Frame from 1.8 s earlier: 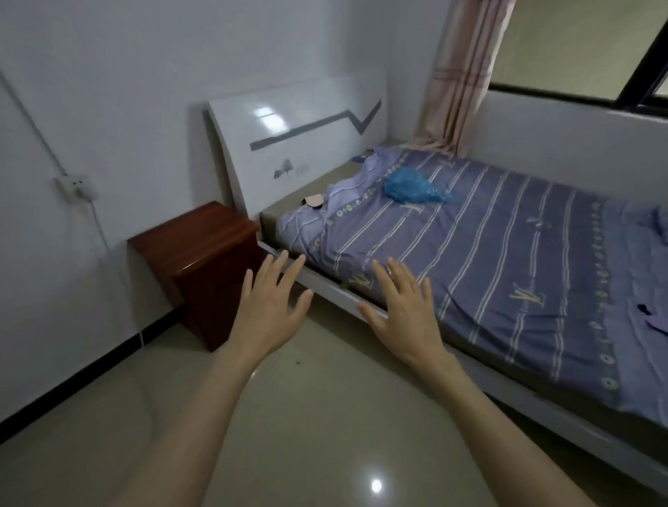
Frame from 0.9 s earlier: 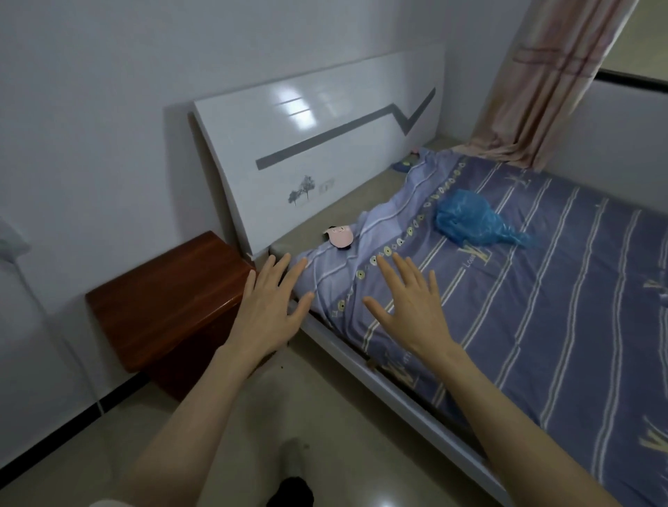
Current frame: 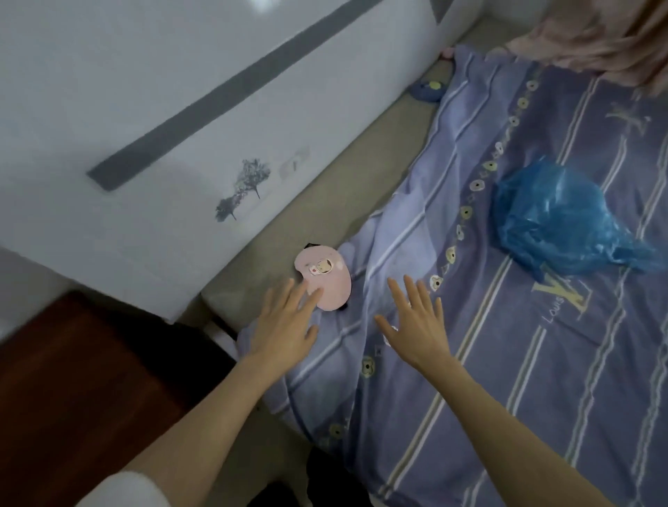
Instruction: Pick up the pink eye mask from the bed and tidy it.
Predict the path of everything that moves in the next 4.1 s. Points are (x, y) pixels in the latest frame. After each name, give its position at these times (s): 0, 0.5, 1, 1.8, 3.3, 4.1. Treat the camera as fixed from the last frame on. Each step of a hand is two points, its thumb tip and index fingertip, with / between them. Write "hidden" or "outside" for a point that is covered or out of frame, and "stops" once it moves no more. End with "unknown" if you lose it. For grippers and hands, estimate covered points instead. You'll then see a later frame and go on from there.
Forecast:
pink eye mask: (325, 276) (323, 269) (336, 208) (342, 157) (437, 37) (338, 35)
left hand: (316, 322)/(317, 284) (325, 303)/(334, 287) (305, 181)/(310, 194) (278, 102)/(319, 68) (243, 18)/(188, 118) outside
right hand: (377, 313)/(392, 276) (362, 300)/(373, 274) (380, 218)/(394, 195) (383, 133)/(357, 149) (469, 53)/(453, 67) (389, 15)/outside

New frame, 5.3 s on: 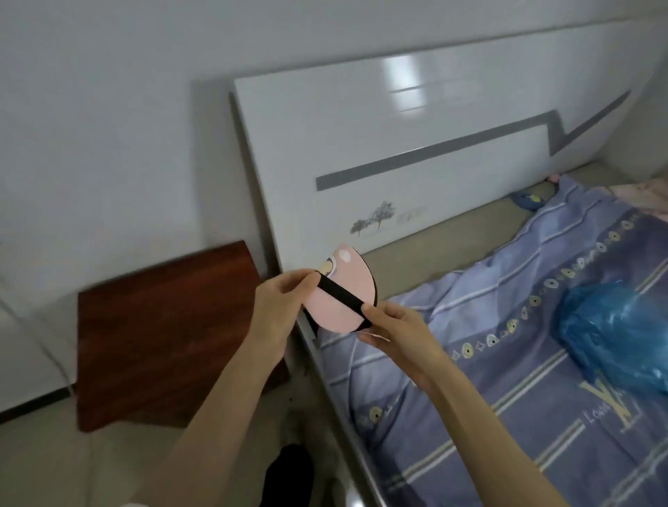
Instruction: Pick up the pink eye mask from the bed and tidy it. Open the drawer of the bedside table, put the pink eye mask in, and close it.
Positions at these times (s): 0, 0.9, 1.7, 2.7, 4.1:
pink eye mask: (340, 292) (260, 400) (258, 398) (263, 424) (145, 429)
wooden bedside table drawer: hidden (193, 394) (193, 395) (193, 415) (197, 418)
left hand: (316, 278)/(321, 273) (154, 415)/(113, 414) (150, 421)/(108, 419) (136, 446)/(116, 454) (137, 461)/(112, 463)
right hand: (361, 307)/(355, 314) (265, 385)/(277, 349) (265, 383)/(270, 345) (272, 413)/(283, 379) (168, 424)/(169, 408)

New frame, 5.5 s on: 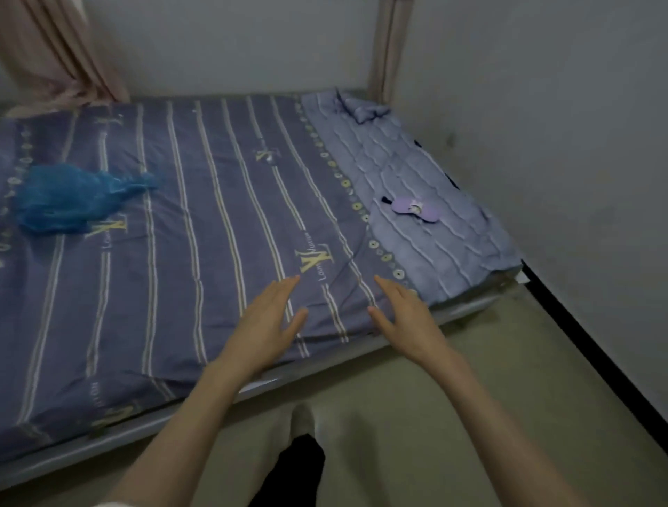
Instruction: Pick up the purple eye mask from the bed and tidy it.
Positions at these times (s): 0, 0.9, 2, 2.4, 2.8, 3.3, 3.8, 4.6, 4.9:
purple eye mask: (416, 209) (416, 209) (426, 198) (418, 209) (437, 177) (440, 125) (394, 113) (217, 444) outside
left hand: (306, 309)/(296, 274) (426, 207)/(428, 193) (421, 206)/(418, 199) (425, 214)/(407, 207) (434, 176)/(429, 171) (441, 115)/(443, 109) (441, 136)/(422, 136) outside outside
right hand: (369, 308)/(377, 275) (470, 208)/(472, 198) (441, 196)/(438, 198) (425, 203)/(424, 207) (436, 170)/(430, 171) (445, 117)/(445, 118) (423, 111)/(411, 105) (276, 422)/(255, 425) outside

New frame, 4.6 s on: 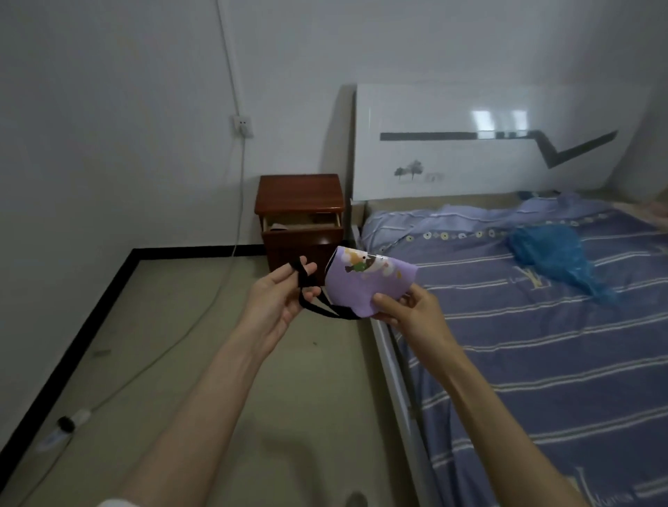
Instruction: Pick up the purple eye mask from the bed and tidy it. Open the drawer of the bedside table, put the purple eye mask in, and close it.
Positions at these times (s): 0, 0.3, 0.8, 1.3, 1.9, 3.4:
purple eye mask: (365, 281) (332, 217) (303, 159) (293, 154) (308, 214) hidden
left hand: (306, 271)/(312, 261) (306, 208)/(314, 209) (285, 149)/(291, 150) (289, 143)/(291, 141) (297, 211)/(295, 212) (286, 216)/(286, 204)
right hand: (372, 296)/(371, 280) (341, 217)/(334, 213) (309, 159)/(306, 155) (299, 154)/(297, 156) (315, 214)/(313, 216) (314, 217)/(311, 207)

